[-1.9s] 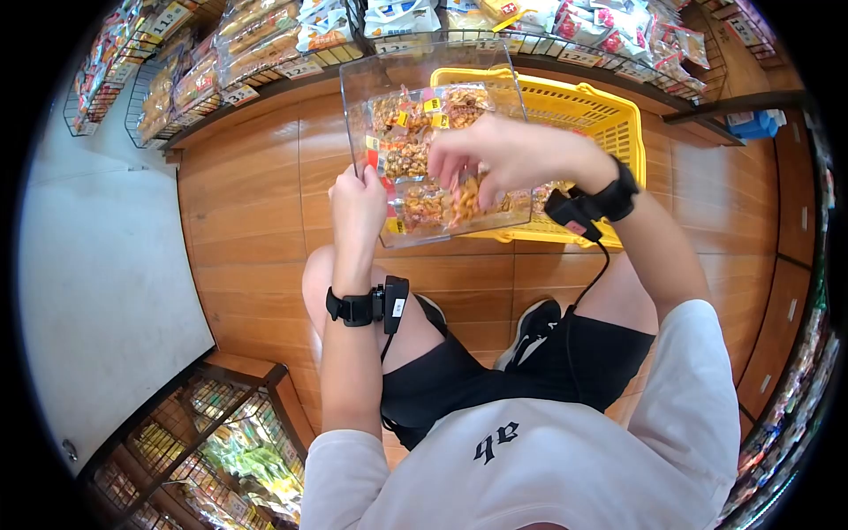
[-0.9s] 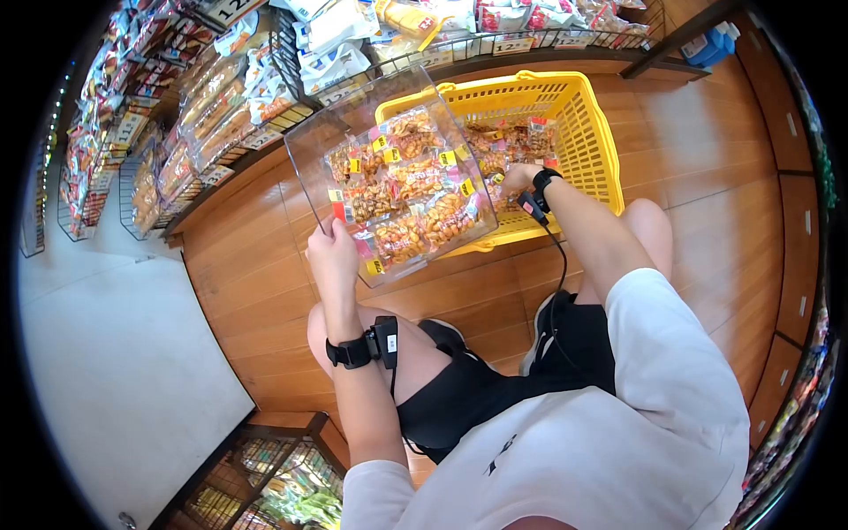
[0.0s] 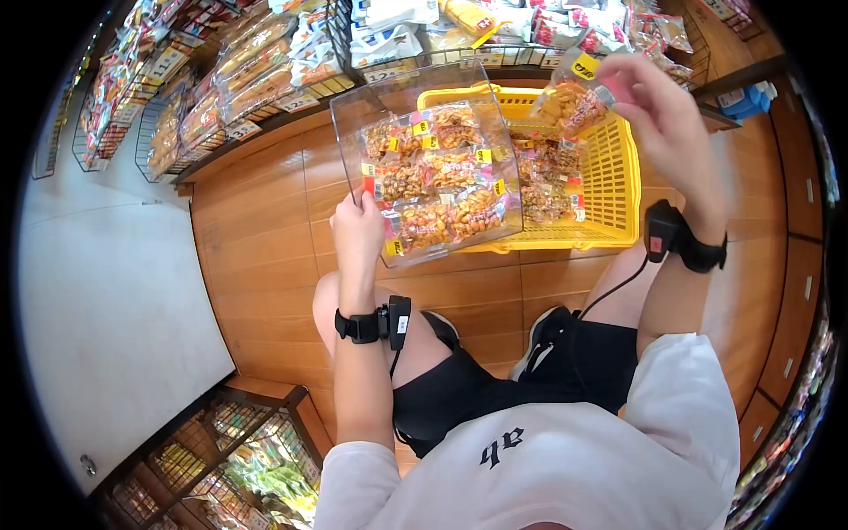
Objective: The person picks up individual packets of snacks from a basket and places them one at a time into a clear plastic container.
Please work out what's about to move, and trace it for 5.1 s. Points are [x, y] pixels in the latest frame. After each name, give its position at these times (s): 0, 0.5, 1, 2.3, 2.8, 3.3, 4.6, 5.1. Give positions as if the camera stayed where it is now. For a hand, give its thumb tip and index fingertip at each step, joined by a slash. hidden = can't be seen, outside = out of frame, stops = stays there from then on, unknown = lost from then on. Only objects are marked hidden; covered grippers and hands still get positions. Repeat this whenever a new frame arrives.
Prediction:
orange snack packet: [574, 98] [420, 129] [436, 125] [454, 121] [450, 123] hidden [451, 126] [450, 124]
orange snack packet: hidden hidden hidden [557, 161] [582, 158] [388, 150] [400, 179] [401, 179]
right hand: [629, 98]/[604, 71] [444, 116]/[403, 86] [453, 169]/[436, 154] [564, 160]/[575, 164] [597, 195]/[579, 161] [415, 148]/[388, 116] [523, 166]/[537, 169] [537, 153]/[539, 153]

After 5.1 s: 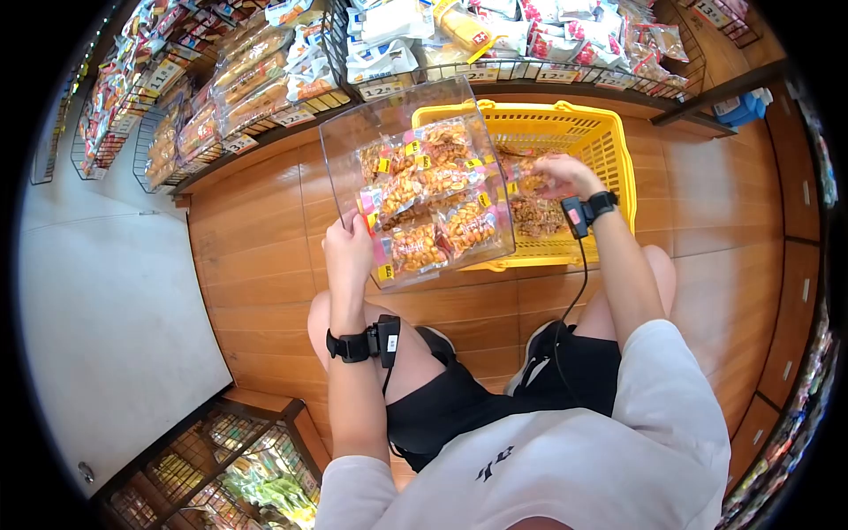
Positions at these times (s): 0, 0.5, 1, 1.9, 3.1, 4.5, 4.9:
orange snack packet: [527, 176] [583, 110] [417, 109] [439, 145] [445, 141] [440, 142] [446, 140]
orange snack packet: hidden hidden hidden hidden [565, 129] [406, 153] [408, 151]
right hand: [532, 169]/[533, 169] [601, 133]/[580, 93] [413, 114]/[406, 67] [505, 68]/[521, 78] [560, 149]/[559, 128] [561, 88]/[567, 85] [520, 235]/[538, 235]

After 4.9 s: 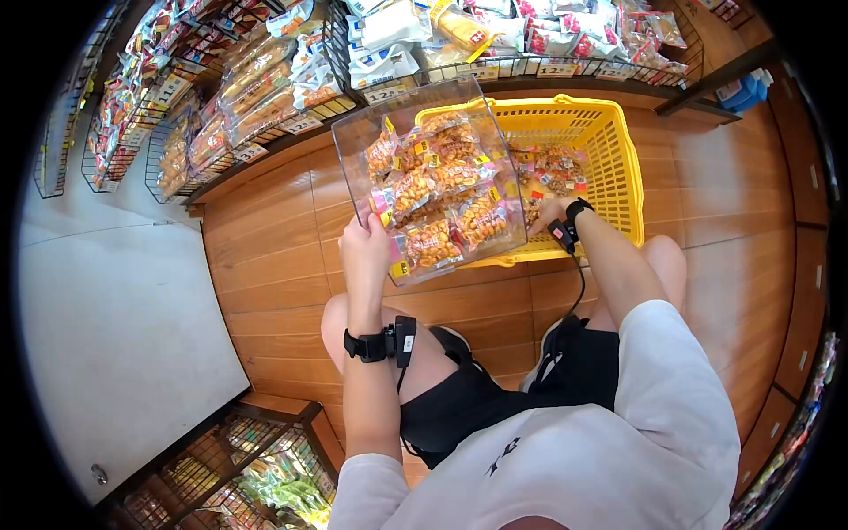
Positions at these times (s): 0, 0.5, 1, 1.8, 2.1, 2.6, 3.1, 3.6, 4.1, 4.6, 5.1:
red-labeled snack packet: [538, 215] [533, 198] [548, 193] [456, 194] [420, 242] [413, 237] [421, 241] [425, 239] [422, 238] [413, 248] [418, 243]
red-labeled snack packet: hidden hidden hidden hidden hidden hidden hidden [536, 183] [542, 173] [443, 219] [470, 208]
left hand: [371, 215]/[372, 214] [372, 214]/[375, 217] [371, 215]/[374, 215] [370, 212]/[377, 214] [362, 203]/[374, 220] [349, 204]/[366, 227] [367, 223]/[355, 199] [363, 227]/[345, 195] [363, 227]/[351, 201] stops
right hand: [532, 230]/[549, 230] [513, 217]/[531, 221] [542, 205]/[554, 202] [473, 217]/[462, 172] [417, 237]/[406, 211] [429, 197]/[429, 163] [486, 171]/[495, 161] [525, 201]/[544, 185] [531, 182]/[543, 185] [481, 233]/[442, 195] [529, 143]/[537, 134]

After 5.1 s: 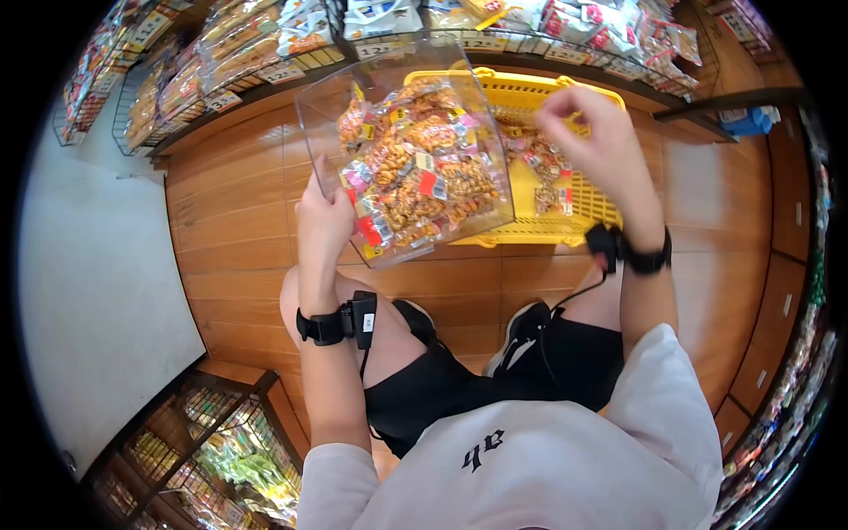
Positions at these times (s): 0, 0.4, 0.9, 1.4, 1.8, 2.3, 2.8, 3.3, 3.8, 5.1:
red-labeled snack packet: [554, 197] [554, 197] [553, 180] [530, 168] [466, 115] [340, 164] [371, 152] [371, 153] [362, 156] [370, 153]
pink-labeled snack packet: hidden hidden hidden hidden hidden hidden [546, 162] [544, 151] [548, 151] [441, 134]
left hand: [339, 190]/[326, 161] [338, 192]/[321, 157] [337, 193]/[322, 161] [337, 192]/[321, 160] [333, 179]/[322, 159] [323, 170]/[331, 165] [330, 169]/[322, 158] [331, 169]/[322, 159] stops
right hand: [542, 122]/[551, 114] [549, 202]/[559, 198] [540, 216]/[551, 203] [538, 192]/[554, 180] [544, 160]/[545, 111] [365, 174]/[382, 139] [547, 153]/[560, 147] [544, 177]/[554, 153] [547, 134]/[560, 134] [547, 69]/[558, 65]

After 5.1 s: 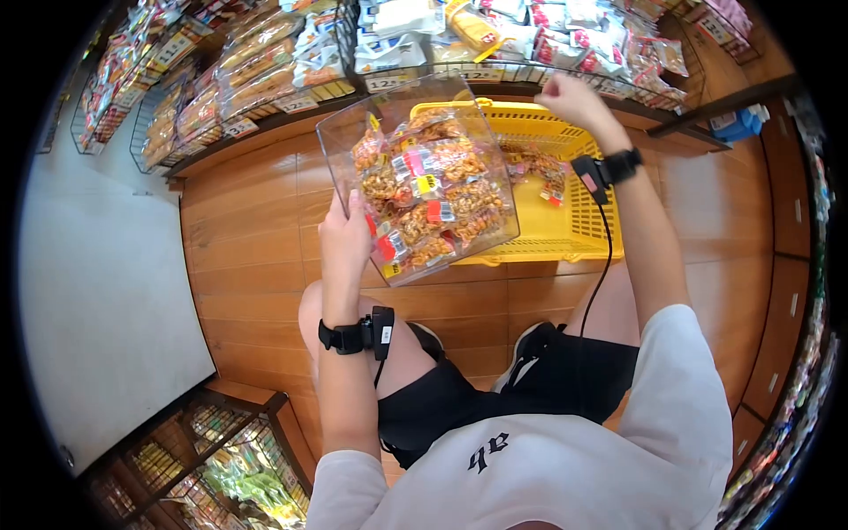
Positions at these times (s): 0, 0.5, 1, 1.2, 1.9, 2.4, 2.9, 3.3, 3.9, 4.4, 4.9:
orange snack packet: hidden [537, 168] [522, 167] [544, 161] [361, 144] [373, 143] [354, 153] [360, 149] [368, 148] stops
orange snack packet: hidden hidden hidden hidden hidden hidden hidden hidden [534, 211] [539, 214] [565, 66]
right hand: [540, 97]/[550, 92] [533, 192]/[553, 156] [539, 176]/[549, 173] [557, 163]/[564, 158] [382, 183]/[382, 179] [379, 166]/[402, 121] [370, 171]/[333, 142] [370, 152]/[366, 106] [519, 191]/[533, 202] [539, 204]/[547, 206] [607, 95]/[603, 89]

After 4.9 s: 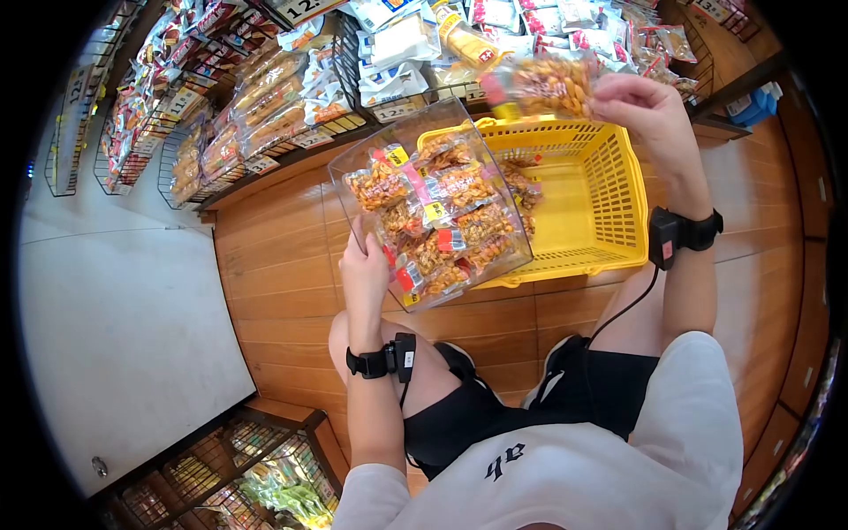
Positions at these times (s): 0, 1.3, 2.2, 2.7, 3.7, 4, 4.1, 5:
red-labeled snack packet: [474, 228] [450, 226] [454, 232] [469, 232] stops
pink-labeled snack packet: [460, 187] [436, 187] [437, 192] [443, 190] [457, 187] [459, 187] [459, 187] [450, 188]
orange snack packet: [543, 85] [420, 154] [422, 153] hidden hidden hidden hidden hidden
orange snack packet: hidden hidden [560, 193] [427, 149] [434, 145] [439, 146] [438, 146] [432, 146]
red-labeled snack packet: hidden hidden hidden hidden hidden [552, 206] [553, 205] [559, 155]
right hand: [596, 107]/[591, 100] [507, 201]/[479, 173] [575, 180]/[570, 171] [451, 150]/[442, 130] [456, 148]/[456, 116] [550, 186]/[567, 163] [546, 199]/[565, 171] [557, 142]/[563, 139]

